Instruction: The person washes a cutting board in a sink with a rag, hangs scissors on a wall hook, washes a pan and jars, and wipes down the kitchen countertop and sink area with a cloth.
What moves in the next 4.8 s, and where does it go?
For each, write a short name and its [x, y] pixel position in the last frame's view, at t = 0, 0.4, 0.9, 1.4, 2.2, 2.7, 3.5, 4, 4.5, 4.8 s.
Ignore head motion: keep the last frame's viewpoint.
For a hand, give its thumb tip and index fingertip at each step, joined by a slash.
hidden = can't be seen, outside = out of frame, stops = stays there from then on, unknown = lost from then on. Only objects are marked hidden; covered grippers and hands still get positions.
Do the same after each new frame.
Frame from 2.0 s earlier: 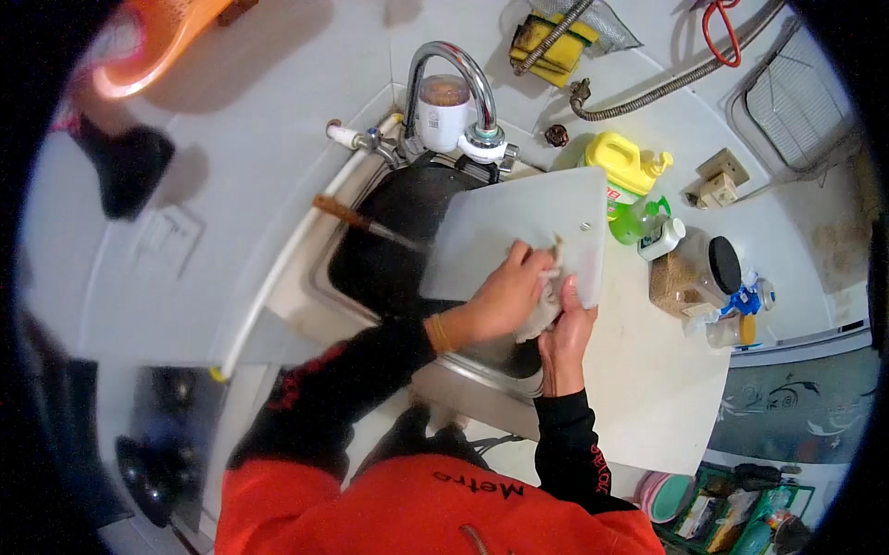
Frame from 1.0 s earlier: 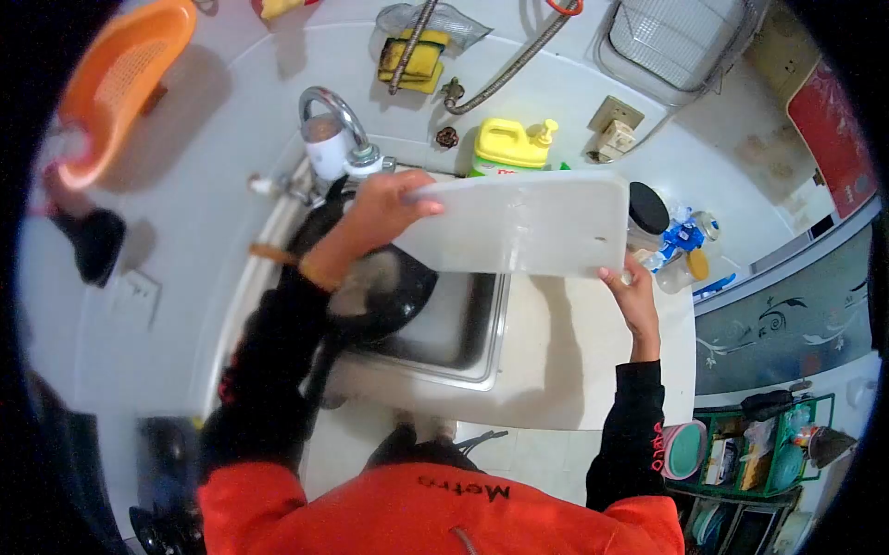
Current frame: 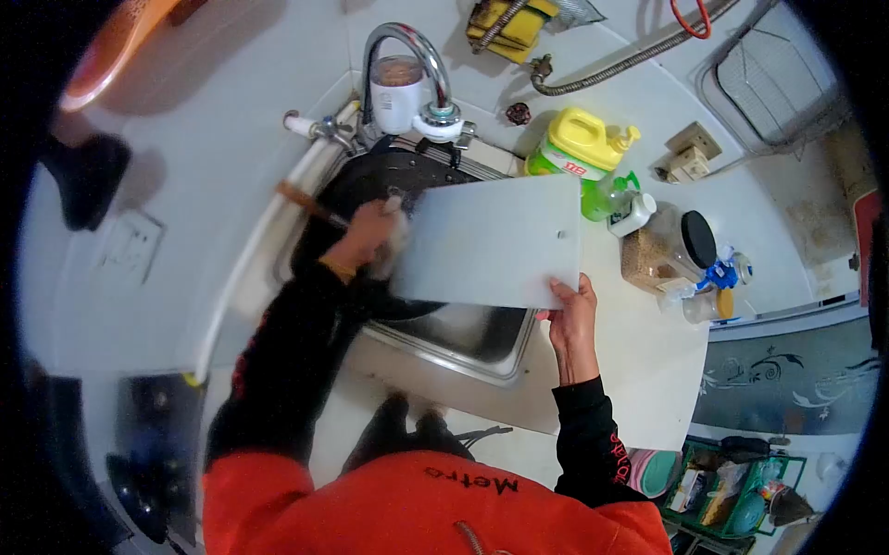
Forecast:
white plastic cutting board: [489, 243] [463, 243] [515, 244] [535, 262] [481, 238] [452, 227] [480, 219] [531, 261] [587, 250] [504, 239]
pale dish rag: [393, 239] [533, 287] [434, 249] [404, 232] hidden hidden hidden hidden [447, 235] [447, 235]
left hand: [396, 217]/[393, 214] [528, 276]/[536, 255] [450, 251]/[453, 230] [416, 195]/[412, 184] [395, 141]/[392, 137] [381, 207]/[390, 196] [396, 212]/[408, 209] [430, 229]/[431, 241] [498, 197]/[500, 204] [420, 192]/[425, 206]
right hand: [559, 278]/[558, 273] [544, 267]/[530, 259] [559, 291]/[560, 265] [599, 336]/[601, 302] [558, 310]/[556, 283] [535, 276]/[532, 264] [576, 239]/[573, 233] [637, 297]/[639, 274] [671, 280]/[668, 276] [604, 242]/[601, 244]

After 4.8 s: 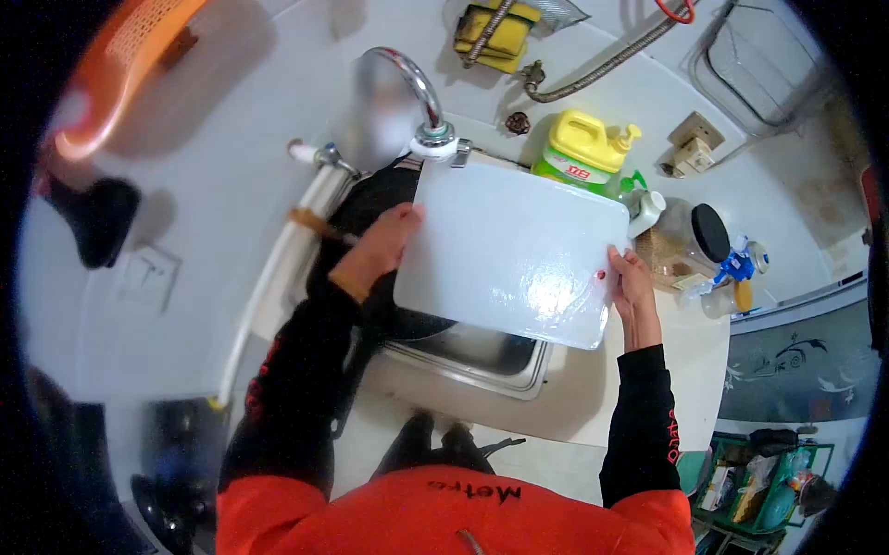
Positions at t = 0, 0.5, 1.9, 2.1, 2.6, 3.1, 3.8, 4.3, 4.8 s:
white plastic cutting board: [511, 253] [416, 219] [494, 209] [434, 204] [388, 240] [590, 235] [621, 250] [634, 363] [662, 423]
left hand: [423, 212]/[431, 225] [326, 184]/[338, 188] [398, 171]/[409, 171] [337, 177]/[346, 172] [287, 223]/[297, 216] [478, 208]/[487, 205] [425, 184]/[424, 177] [568, 330]/[568, 288] [627, 415]/[619, 394]
right hand: [613, 247]/[609, 249] [514, 205]/[509, 205] [594, 209]/[590, 208] [529, 180]/[523, 178] [480, 211]/[477, 209] [689, 215]/[692, 212] [688, 270]/[694, 268] [693, 398]/[716, 374] [679, 447]/[691, 422]

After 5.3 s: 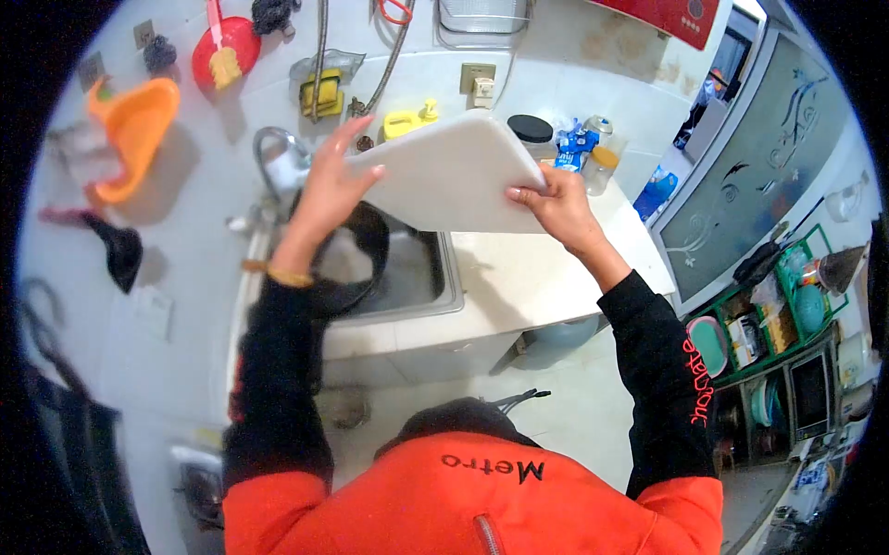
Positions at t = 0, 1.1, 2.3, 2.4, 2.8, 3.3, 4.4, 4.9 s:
white plastic cutting board: [447, 173] [435, 109] [449, 171] [446, 124] [424, 172] [706, 298] [798, 359] [821, 332]
left hand: [374, 158]/[368, 122] [435, 171]/[466, 165] [456, 231]/[485, 238] [435, 189]/[471, 194] [461, 224]/[485, 229] [637, 317]/[635, 317] [787, 330]/[788, 328] [815, 314]/[816, 310]
right hand: [508, 192]/[509, 175] [483, 168]/[492, 157] [475, 205]/[486, 198] [461, 185]/[472, 183] [474, 236]/[475, 217] [723, 331]/[729, 326] [818, 443]/[828, 432] [836, 452]/[839, 449]

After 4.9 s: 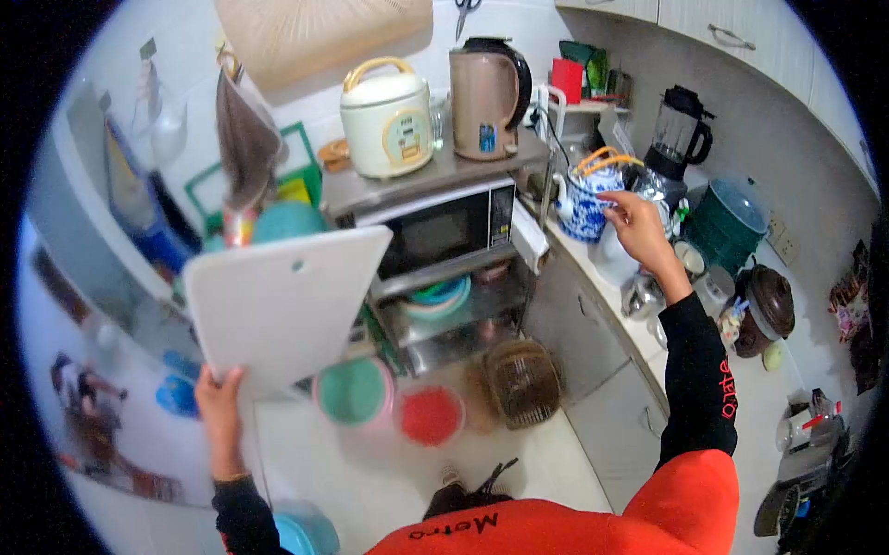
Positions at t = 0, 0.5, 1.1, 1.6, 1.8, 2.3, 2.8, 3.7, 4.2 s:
white plastic cutting board: [282, 308] [247, 183] [298, 132] [378, 9] outside outside [393, 10] [482, 8] [475, 15]
blue-handled scissors: [463, 14] [463, 14] [463, 14] [463, 14] [463, 14] [463, 14] [470, 4] [534, 0] [518, 3]
left hand: [235, 369]/[230, 355] [186, 263]/[176, 263] [192, 133]/[201, 149] outside outside outside outside [444, 21]/[436, 27] [437, 22]/[430, 33]
right hand: [609, 211]/[605, 195] [584, 160]/[580, 154] [615, 139]/[608, 134] [653, 122]/[647, 117] [626, 98]/[622, 95] [481, 28]/[480, 26] [454, 22]/[457, 23] [517, 5]/[517, 4] [501, 9]/[502, 8]

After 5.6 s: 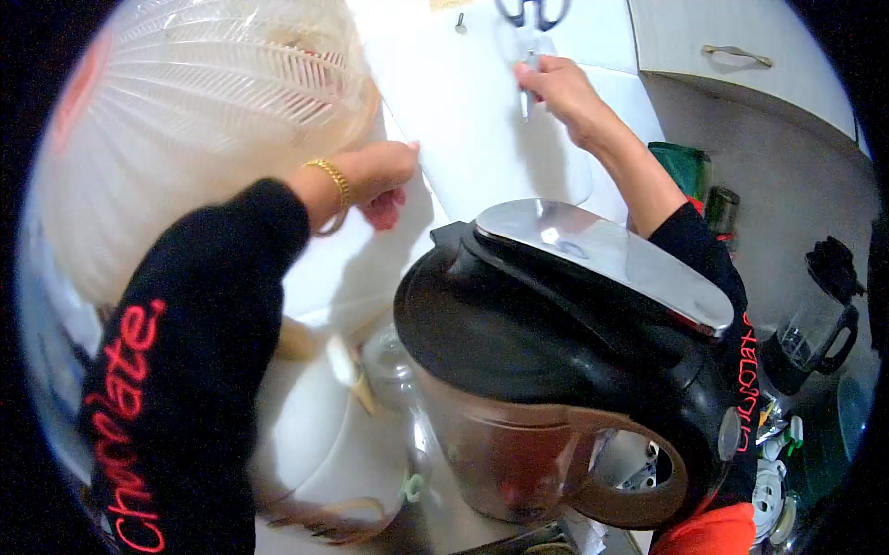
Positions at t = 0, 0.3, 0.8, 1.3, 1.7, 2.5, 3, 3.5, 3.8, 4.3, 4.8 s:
white plastic cutting board: [489, 118] [472, 129] [477, 118] stops
blue-handled scissors: [529, 35] [490, 67] [450, 65] [454, 51] [484, 44] [493, 64] [511, 75] [564, 227] [581, 308] [581, 308] hidden
left hand: [418, 147]/[399, 200] [421, 147]/[389, 195] [441, 164]/[397, 205] [320, 32]/[317, 33] [448, 57]/[489, 34] [446, 60]/[488, 48] [458, 80]/[487, 50] [423, 78]/[470, 46] [416, 41]/[452, 26] [606, 296]/[597, 299] [498, 232]/[487, 224]
right hand: [516, 69]/[522, 91] [481, 107]/[494, 125] [466, 124]/[489, 158] [775, 370]/[775, 364] unknown

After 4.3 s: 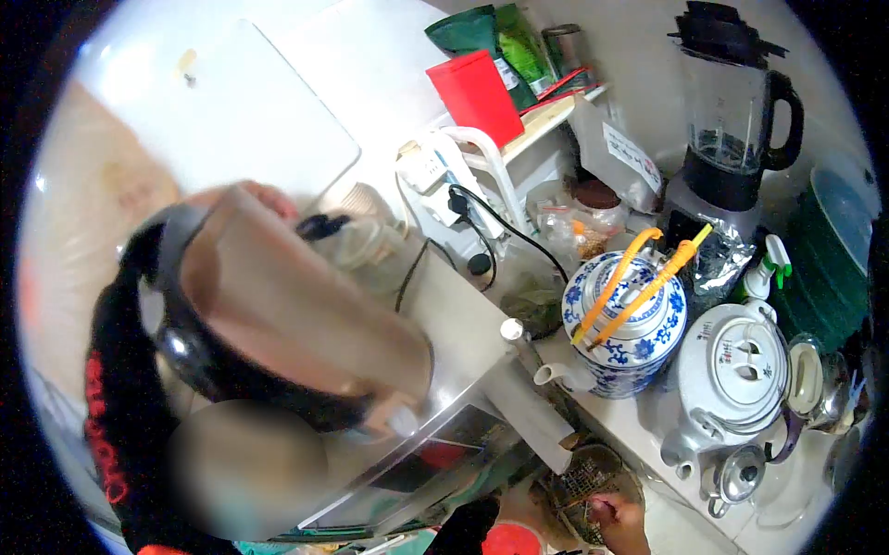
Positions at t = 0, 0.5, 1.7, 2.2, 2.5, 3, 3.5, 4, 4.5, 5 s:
white plastic cutting board: [247, 118] [247, 118] [252, 129] [261, 111] [252, 84] [259, 50] [240, 65] [245, 65] [246, 86] [254, 91]
blue-handled scissors: [320, 226] hidden [57, 230] [66, 235] [69, 221] [76, 275] [144, 87] [126, 83] [131, 119] [150, 114]
left hand: [280, 217]/[301, 217] [283, 199]/[284, 195] [48, 208]/[59, 195] [60, 220]/[70, 205] [66, 216]/[76, 208] [55, 203]/[66, 201] [135, 70]/[136, 70] [129, 75]/[119, 74] [124, 126]/[131, 117] [142, 135]/[148, 128]
right hand: [588, 508]/[590, 500] [582, 504]/[579, 497] [253, 94]/[278, 65] [275, 39]/[281, 52] [276, 19]/[286, 26] outside [180, 62]/[174, 50] [354, 39]/[393, 50] [362, 49]/[368, 55] [346, 58]/[351, 66]

